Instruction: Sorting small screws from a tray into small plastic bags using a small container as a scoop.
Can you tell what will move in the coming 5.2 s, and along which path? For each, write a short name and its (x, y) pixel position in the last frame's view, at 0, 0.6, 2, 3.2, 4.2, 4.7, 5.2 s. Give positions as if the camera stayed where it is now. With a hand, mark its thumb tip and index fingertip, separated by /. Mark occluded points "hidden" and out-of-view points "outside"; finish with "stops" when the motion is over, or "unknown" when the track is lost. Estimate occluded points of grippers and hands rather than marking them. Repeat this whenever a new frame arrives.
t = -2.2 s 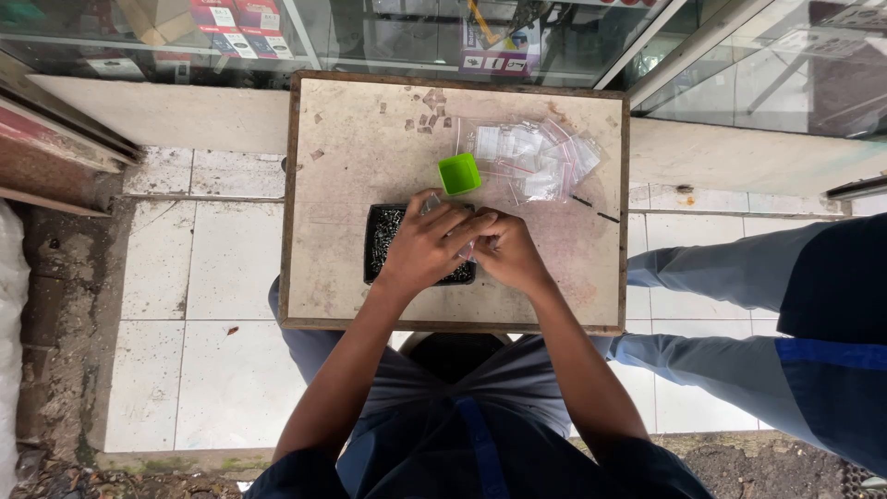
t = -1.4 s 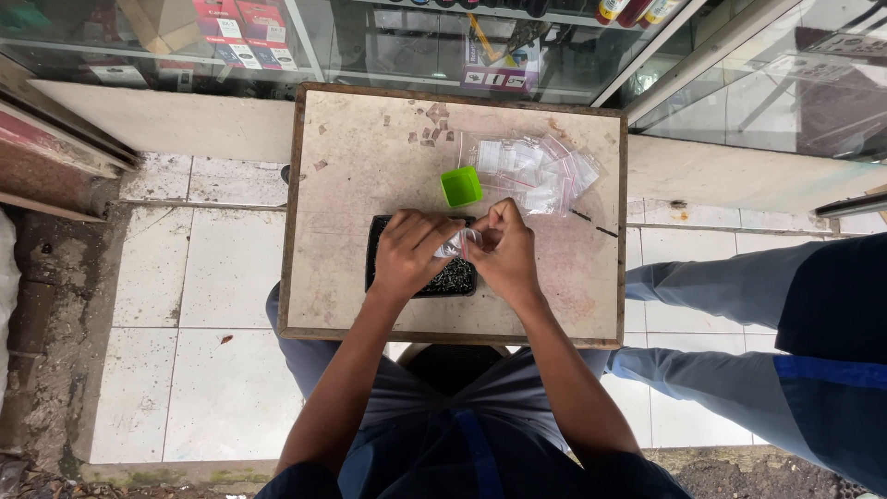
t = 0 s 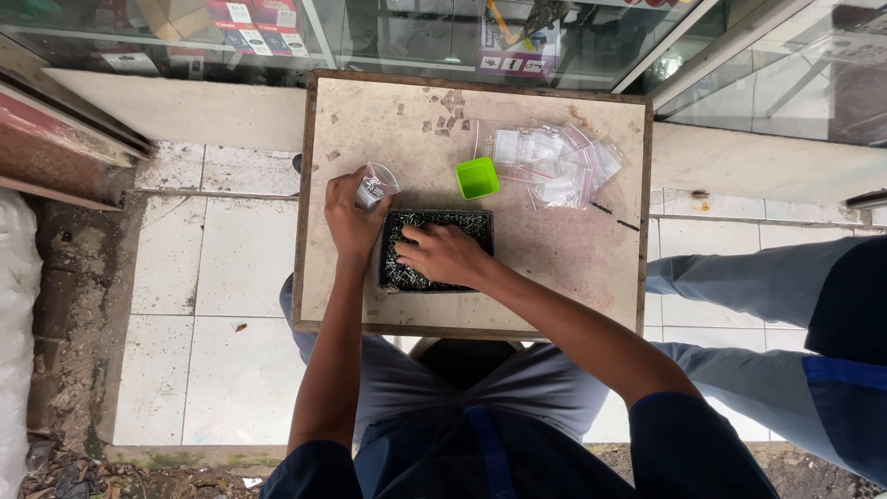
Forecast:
black tray of screws: (435, 251) (433, 249) (496, 272) stops
small green square container: (477, 177) (477, 177) (442, 198) stops
handful of small screws: hidden (447, 231) (506, 248) (506, 276) (453, 256) (445, 254) hidden
left hand: (386, 196)/(364, 170) (396, 217)/(388, 215) (450, 216)/(427, 179) (480, 243)/(500, 234) (421, 216)/(418, 237) (415, 217)/(413, 239) (505, 209)/(500, 249)
right hand: (399, 258)/(393, 245) (443, 201)/(437, 219) (500, 228)/(492, 247) (539, 250)/(520, 265) (522, 263)/(515, 255) (548, 252)/(543, 244) (472, 209)/(453, 212)

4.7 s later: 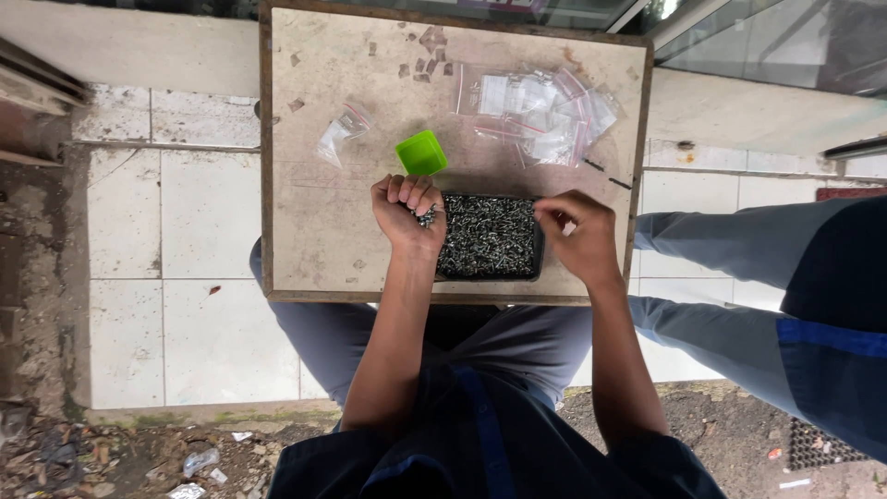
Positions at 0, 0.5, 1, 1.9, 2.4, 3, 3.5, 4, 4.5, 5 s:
left hand: (393, 176)/(392, 201) (494, 172)/(488, 215) (310, 167)/(322, 208) (354, 159)/(361, 193) (358, 161)/(364, 196) stops
right hand: (537, 213)/(532, 206) (456, 168)/(436, 171) (435, 170)/(439, 200) (415, 134)/(414, 131) (412, 142)/(413, 140) (416, 146)/(415, 140) (404, 146)/(418, 133) (420, 147)/(418, 137) (417, 143)/(417, 138) (407, 143)/(416, 132)

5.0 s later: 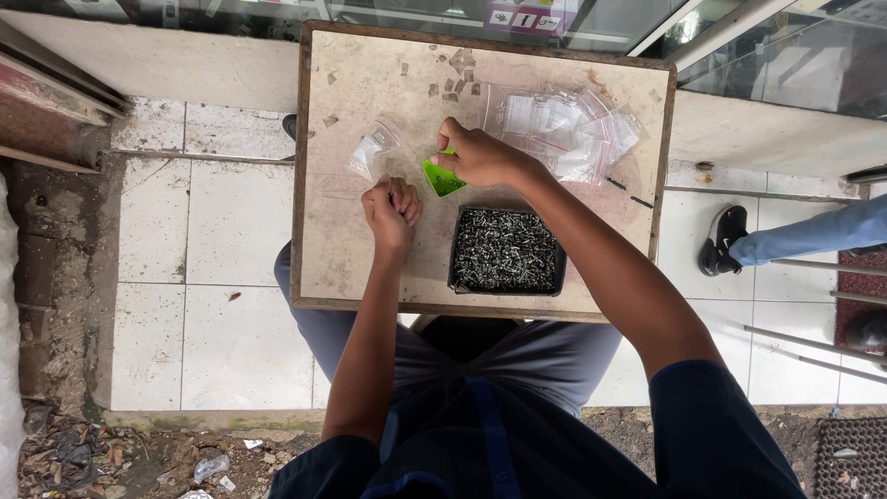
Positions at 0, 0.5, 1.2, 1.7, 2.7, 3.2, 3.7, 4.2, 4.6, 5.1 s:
left hand: (390, 173)/(397, 209) (389, 174)/(396, 209) (389, 174)/(397, 209) (390, 175)/(397, 209) (389, 174)/(397, 210) (408, 153)/(424, 191) (417, 144)/(429, 188) (414, 139)/(425, 187) (352, 154)/(358, 194) (386, 181)/(377, 209)
right hand: (435, 159)/(443, 148) (451, 154)/(447, 146) (454, 154)/(440, 139) (442, 146)/(440, 134) (458, 157)/(473, 147) (467, 157)/(458, 176) (468, 163)/(476, 191) (464, 166)/(475, 193) (477, 132)/(474, 152) (442, 156)/(442, 168)

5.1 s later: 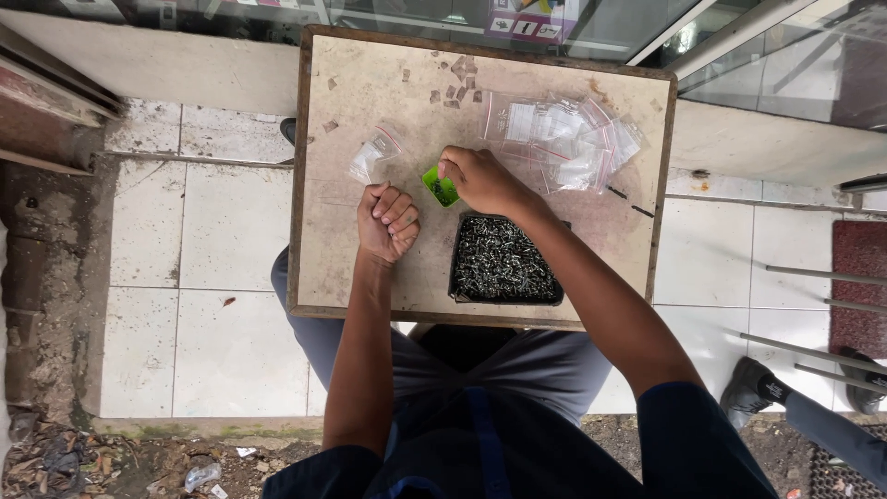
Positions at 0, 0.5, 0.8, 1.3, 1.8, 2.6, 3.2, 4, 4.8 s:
right hand: (442, 163)/(441, 175) (444, 159)/(443, 173) (448, 172)/(447, 169) (464, 170)/(443, 161) (437, 175)/(443, 173) (441, 164)/(439, 161) (445, 163)/(441, 153) (453, 169)/(439, 158) (441, 166)/(437, 158)

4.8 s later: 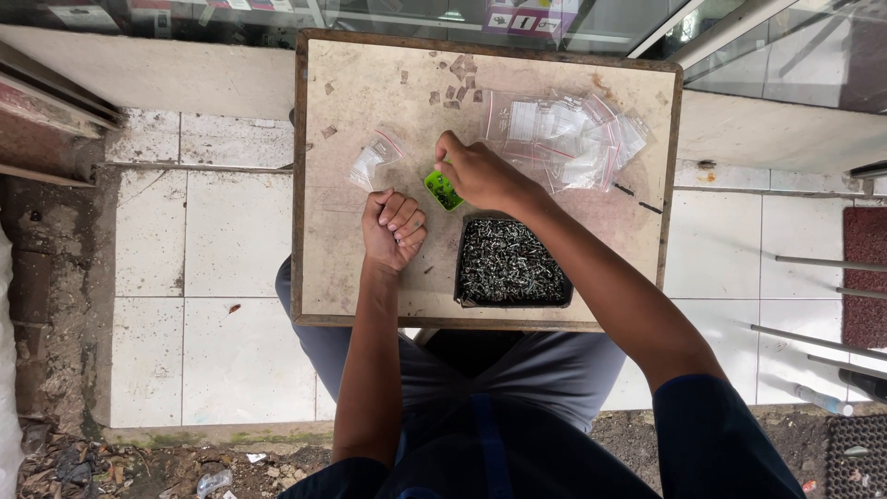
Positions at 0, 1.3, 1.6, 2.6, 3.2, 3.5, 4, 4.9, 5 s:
left hand: (389, 192)/(381, 221) (374, 215)/(367, 239) (371, 217)/(366, 240) (372, 217)/(367, 239) (370, 215)/(366, 238) (369, 216)/(365, 239) (502, 179)/(489, 219) (352, 178)/(366, 214) (330, 164)/(336, 199)
right hand: (443, 169)/(439, 160) (451, 173)/(441, 162) (460, 175)/(445, 166) (466, 192)/(466, 181) (413, 275)/(427, 276) (442, 213)/(440, 209) (467, 175)/(443, 178) (442, 179)/(444, 200) (448, 168)/(458, 192)

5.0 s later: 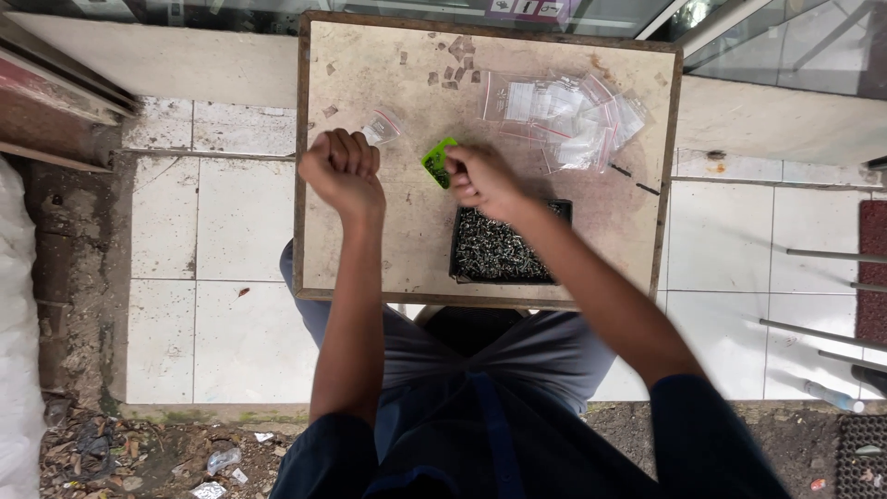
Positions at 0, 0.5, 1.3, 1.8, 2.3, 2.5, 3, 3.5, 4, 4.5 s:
left hand: (327, 139)/(334, 174) (369, 136)/(369, 163) (378, 154)/(391, 155) (375, 158)/(388, 152) (377, 159)/(389, 161) stops
right hand: (445, 148)/(454, 171) (444, 148)/(441, 165) (446, 146)/(441, 160) (450, 148)/(438, 151) (454, 151)/(443, 144) (449, 151)/(444, 141) (456, 146)/(445, 132) (445, 148)/(428, 146) (452, 151)/(426, 133) (442, 157)/(423, 116)

